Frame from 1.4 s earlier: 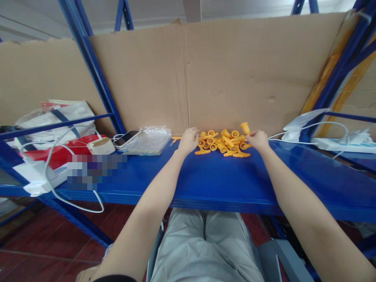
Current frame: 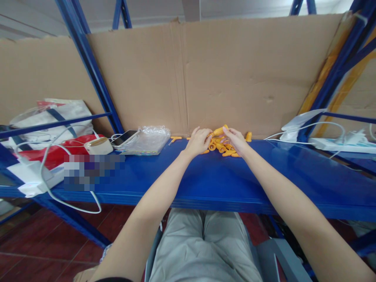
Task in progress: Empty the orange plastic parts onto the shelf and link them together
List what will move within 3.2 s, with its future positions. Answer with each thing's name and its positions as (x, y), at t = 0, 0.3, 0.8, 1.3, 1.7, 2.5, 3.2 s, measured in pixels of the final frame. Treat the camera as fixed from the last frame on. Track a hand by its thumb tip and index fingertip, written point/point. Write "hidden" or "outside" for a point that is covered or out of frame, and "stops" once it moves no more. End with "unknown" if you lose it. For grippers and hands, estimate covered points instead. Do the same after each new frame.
orange plastic corkscrew sleeve: (222, 130) (219, 133) (220, 135) (220, 137) (222, 135) (253, 143) hidden
orange corkscrew T-handle: (209, 137) (208, 138) (207, 139) (207, 140) (206, 139) (194, 139) (192, 138)
left hand: (209, 136)/(213, 135) (210, 136)/(212, 136) (210, 138)/(212, 138) (210, 141)/(210, 142) (210, 139)/(208, 140) (197, 138)/(196, 140) (196, 137)/(195, 138)
right hand: (221, 125)/(221, 133) (222, 125)/(222, 136) (220, 136)/(220, 136) (220, 139)/(219, 136) (224, 140)/(219, 134) (249, 146)/(253, 146) unknown

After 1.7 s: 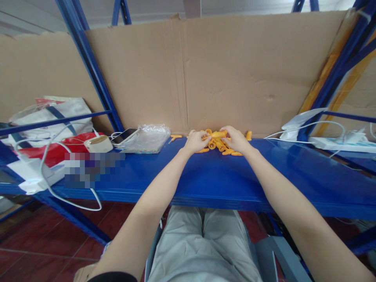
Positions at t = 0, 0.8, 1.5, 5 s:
orange plastic corkscrew sleeve: (222, 134) (253, 142) hidden (250, 137)
orange corkscrew T-handle: (206, 137) (194, 137) (192, 136) (180, 136)
left hand: (210, 137)/(208, 138) (197, 136)/(196, 138) (196, 135)/(195, 136) (179, 144)/(182, 140)
right hand: (224, 138)/(219, 133) (249, 145)/(253, 145) unknown

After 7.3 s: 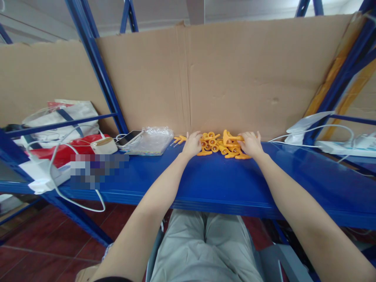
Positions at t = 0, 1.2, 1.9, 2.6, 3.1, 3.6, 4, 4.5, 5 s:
orange plastic corkscrew sleeve: (228, 136) (221, 141) stops
orange corkscrew T-handle: (241, 139) (212, 142) (212, 143) (210, 144) (212, 144) (209, 143) (206, 146) (210, 142) (207, 147)
left hand: (198, 141)/(204, 136) (213, 144)/(217, 143) (213, 145)/(214, 147) (213, 144)/(213, 147) (213, 145)/(215, 145) (215, 144)/(213, 146) stops
right hand: (239, 140)/(235, 136) (218, 143)/(217, 142) (220, 143)/(217, 143) (219, 142)/(215, 142) (220, 143)/(216, 142) (220, 141)/(214, 141) (220, 141)/(213, 140) (223, 141)/(215, 140) (224, 140)/(215, 138)

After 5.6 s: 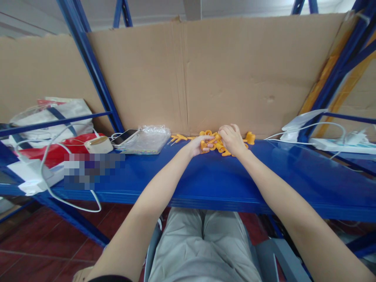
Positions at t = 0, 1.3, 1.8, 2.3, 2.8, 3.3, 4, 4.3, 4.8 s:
orange plastic corkscrew sleeve: (218, 136) (252, 140) stops
orange corkscrew T-handle: (204, 145) (184, 133) (184, 132) (182, 138) stops
left hand: (215, 138)/(215, 138) (188, 132)/(188, 128) (185, 138)/(188, 135) (184, 147)/(185, 141) (185, 146)/(182, 142) (185, 141)/(187, 139) (208, 138)/(213, 132) (208, 137)/(212, 133) (208, 138)/(211, 137)
right hand: (222, 135)/(215, 135) (252, 144)/(249, 144) (252, 145)/(248, 145) (250, 145)/(247, 145) (241, 141)/(243, 145) (239, 145)/(242, 147) (226, 138)/(221, 131) (218, 138)/(214, 132) (219, 138)/(215, 132)

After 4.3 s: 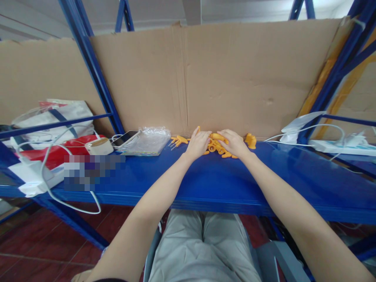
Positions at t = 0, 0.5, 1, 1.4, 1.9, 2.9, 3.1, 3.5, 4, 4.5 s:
orange plastic corkscrew sleeve: (219, 137) (219, 137) (220, 137) (219, 140) (221, 137) (221, 137) (220, 138) (224, 139) (223, 137) (250, 138)
orange corkscrew T-handle: (202, 133) (206, 138) (208, 140) (208, 142) (208, 141) (205, 147) (206, 147) (210, 142) (207, 140) (198, 139)
left hand: (207, 139)/(212, 134) (208, 140)/(211, 139) (211, 140)/(213, 140) (210, 142)/(211, 144) (213, 141)/(213, 140) (215, 140)/(217, 144) (215, 141)/(216, 145) (214, 142)/(215, 144) (212, 140)/(213, 141) (203, 139)/(203, 140)
right hand: (218, 140)/(214, 133) (219, 139)/(215, 133) (224, 138)/(220, 135) (220, 143)/(216, 138) (225, 137)/(219, 134) (226, 135)/(219, 132) (227, 135)/(219, 132) (225, 141)/(222, 137) (224, 139)/(221, 133) (247, 142)/(251, 140)

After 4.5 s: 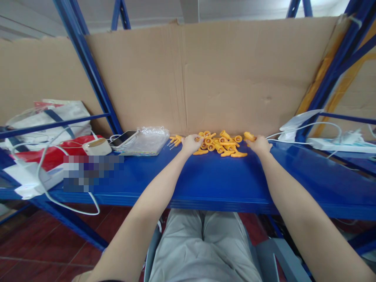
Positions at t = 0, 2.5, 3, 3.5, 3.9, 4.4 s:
orange corkscrew T-handle: (197, 139) (190, 138) stops
left hand: (202, 138)/(202, 139) (193, 138)/(195, 138) (189, 137)/(193, 137) stops
right hand: (245, 140)/(250, 139) (243, 147)/(239, 145) unknown

